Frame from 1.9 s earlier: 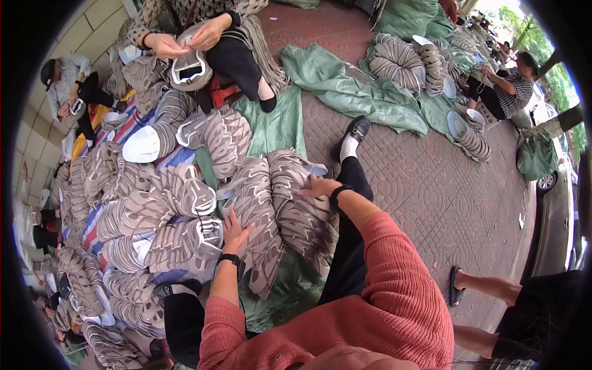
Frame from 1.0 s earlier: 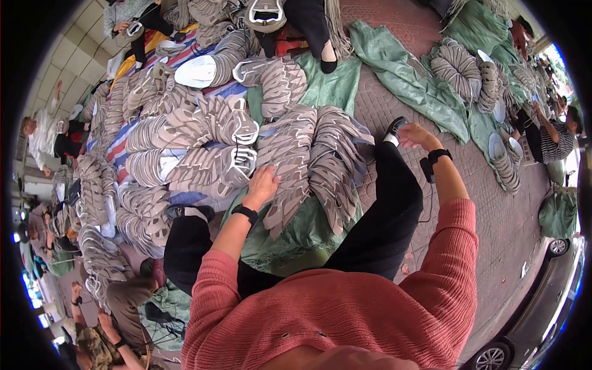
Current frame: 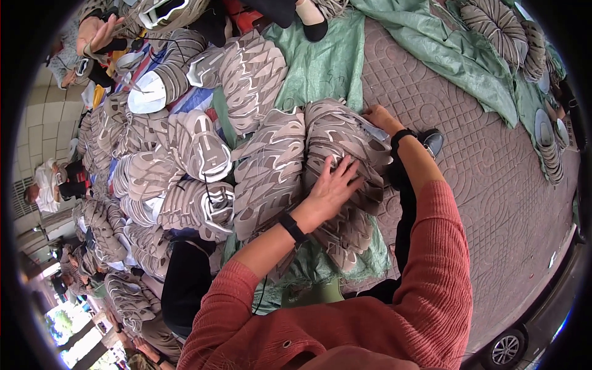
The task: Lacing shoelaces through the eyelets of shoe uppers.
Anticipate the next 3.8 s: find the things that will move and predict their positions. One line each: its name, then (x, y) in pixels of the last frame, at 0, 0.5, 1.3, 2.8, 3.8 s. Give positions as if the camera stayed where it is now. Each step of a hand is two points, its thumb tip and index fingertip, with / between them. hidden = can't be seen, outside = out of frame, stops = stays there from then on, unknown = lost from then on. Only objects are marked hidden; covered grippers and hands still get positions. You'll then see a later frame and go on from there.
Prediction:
bundle of grey shoe uppers: (307, 176) (309, 183) (310, 177) (322, 175) (340, 137)
left hand: (340, 197)/(361, 177) (291, 183)/(305, 172) (248, 194)/(243, 183) (284, 181)/(263, 160) (269, 172)/(262, 166)
right hand: (361, 117)/(365, 114) (355, 125)/(360, 132) (445, 109)/(446, 112) (365, 170)/(367, 127) (401, 128)/(408, 107)

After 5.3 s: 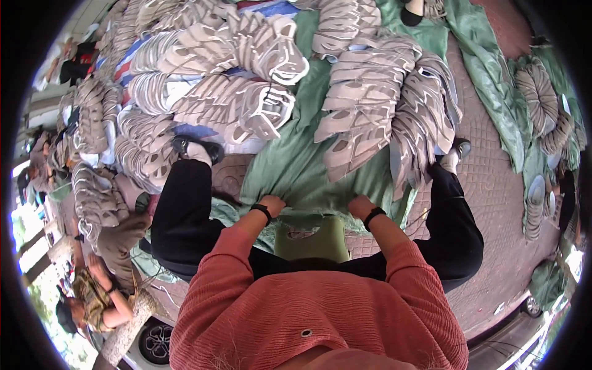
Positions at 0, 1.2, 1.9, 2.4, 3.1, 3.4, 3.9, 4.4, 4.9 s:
bundle of grey shoe uppers: (390, 106) (376, 106) (404, 111) (401, 154) (336, 144) stops
bundle of grey shoe uppers: (240, 76) (240, 76) (240, 76) (240, 76) (240, 76) (240, 76) (240, 76) (233, 74) (224, 84)
green woven sack: (310, 180) (406, 63) stops
left hand: (278, 207)/(281, 206) (323, 110)/(321, 92) (367, 94)/(378, 72) (182, 158)/(181, 33) (255, 177)/(254, 155) (220, 138)/(218, 121) (282, 86)/(273, 86) (274, 86)/(274, 84) (182, 60)/(188, 55)
right hand: (355, 212)/(355, 211) (425, 130)/(436, 105) (501, 130)/(503, 125) unknown

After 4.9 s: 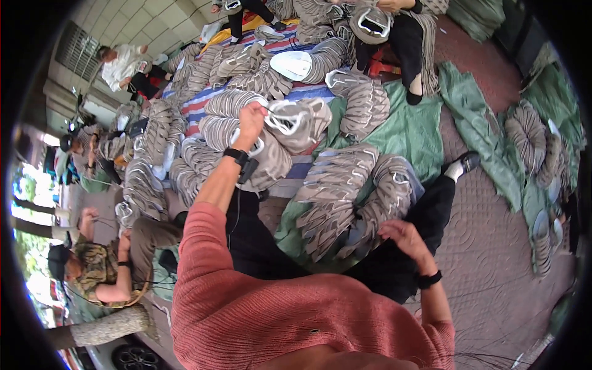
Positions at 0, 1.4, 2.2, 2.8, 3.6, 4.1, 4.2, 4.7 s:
bundle of grey shoe uppers: (282, 139) (348, 222) (344, 214) (360, 190) (350, 197) (350, 195) (351, 197) (358, 206)
black tie string: (307, 151) (307, 151) (307, 151) (307, 151) (357, 208) (358, 210) (360, 212) (371, 181)
left hand: (258, 113)/(264, 111) (294, 200)/(279, 171) (300, 192)/(301, 183) (305, 178)/(299, 161) (350, 219)/(360, 206) (360, 208)/(354, 208) (362, 205)/(357, 207) (389, 176)/(391, 181)
right hand: (387, 230)/(382, 225) (391, 217)/(398, 195) (381, 239)/(391, 216) (368, 225)/(374, 220) (365, 226)/(361, 218) (365, 232)/(368, 227) (368, 233)/(369, 230) (366, 245)/(367, 242)

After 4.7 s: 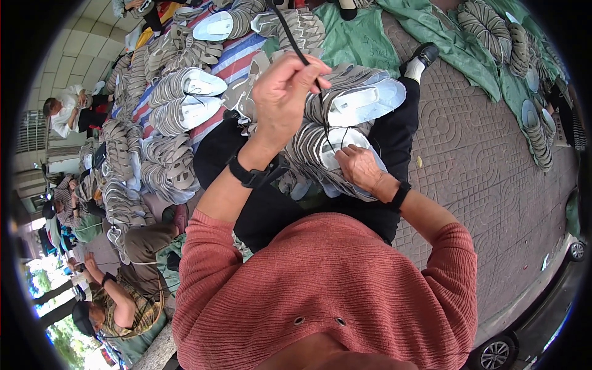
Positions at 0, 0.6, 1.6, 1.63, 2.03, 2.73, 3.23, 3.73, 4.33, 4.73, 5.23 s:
black tie string: (319, 92) (342, 134) (351, 132) (350, 133) (345, 134) (344, 125) (342, 123) (332, 121) (342, 122) (349, 129) (339, 118)
left hand: (316, 66)/(323, 73) (332, 106)/(335, 115) (335, 139)/(334, 130) (335, 140)/(333, 132) (336, 140)/(334, 141) (340, 134)/(341, 138) (329, 122)/(327, 129) (323, 110)/(319, 117) (337, 119)/(342, 116) (341, 154)/(339, 155) (338, 116)/(344, 117)
right hand: (344, 163)/(343, 159) (362, 136)/(359, 144) (363, 128)/(359, 144) (363, 128)/(360, 143) (356, 126)/(348, 136) (360, 116)/(353, 129) (354, 120)/(362, 132) (345, 110)/(342, 117) (347, 123)/(340, 129) (354, 126)/(349, 122) (344, 121)/(342, 110)

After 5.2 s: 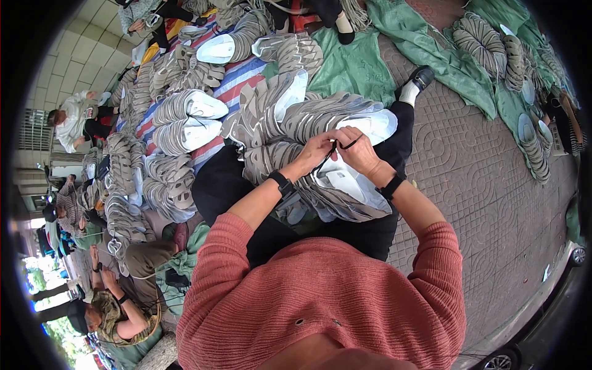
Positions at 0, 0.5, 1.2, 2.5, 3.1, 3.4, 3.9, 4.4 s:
bundle of grey shoe uppers: (307, 142) (307, 142) (303, 144) (285, 134) (320, 144) (327, 142) (331, 149) (327, 144)
left hand: (333, 144)/(339, 144) (328, 138)/(331, 138) (262, 155)/(243, 157) (254, 101)/(251, 85) (364, 169)/(355, 143) (273, 139)/(261, 111) (293, 151)/(289, 136) (339, 161)/(292, 117)
right hand: (338, 148)/(336, 138) (341, 143)/(347, 145) (332, 204)/(338, 179) (326, 158)/(323, 144) (357, 130)/(349, 111) (350, 108)/(339, 103) (360, 70)/(343, 67) (347, 87)/(343, 89)

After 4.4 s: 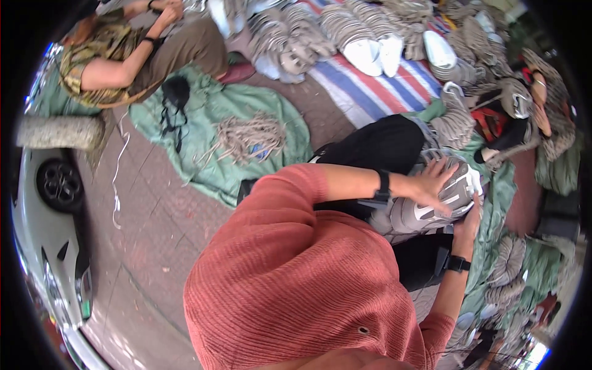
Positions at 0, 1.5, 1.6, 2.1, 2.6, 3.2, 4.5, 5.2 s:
left hand: (442, 216)/(452, 164) (441, 168)/(441, 169) (435, 175)/(441, 171) (414, 183)/(439, 169) (410, 179)/(426, 161) (426, 201)/(444, 187) (418, 199)/(429, 180) (262, 141)/(260, 137)
right hand: (476, 192)/(467, 186) (434, 195)/(450, 180) (426, 196)/(442, 182) (420, 211)/(432, 200) (421, 184)/(433, 179) (453, 191)/(450, 189) (427, 180)/(435, 168) (445, 192)/(442, 186)

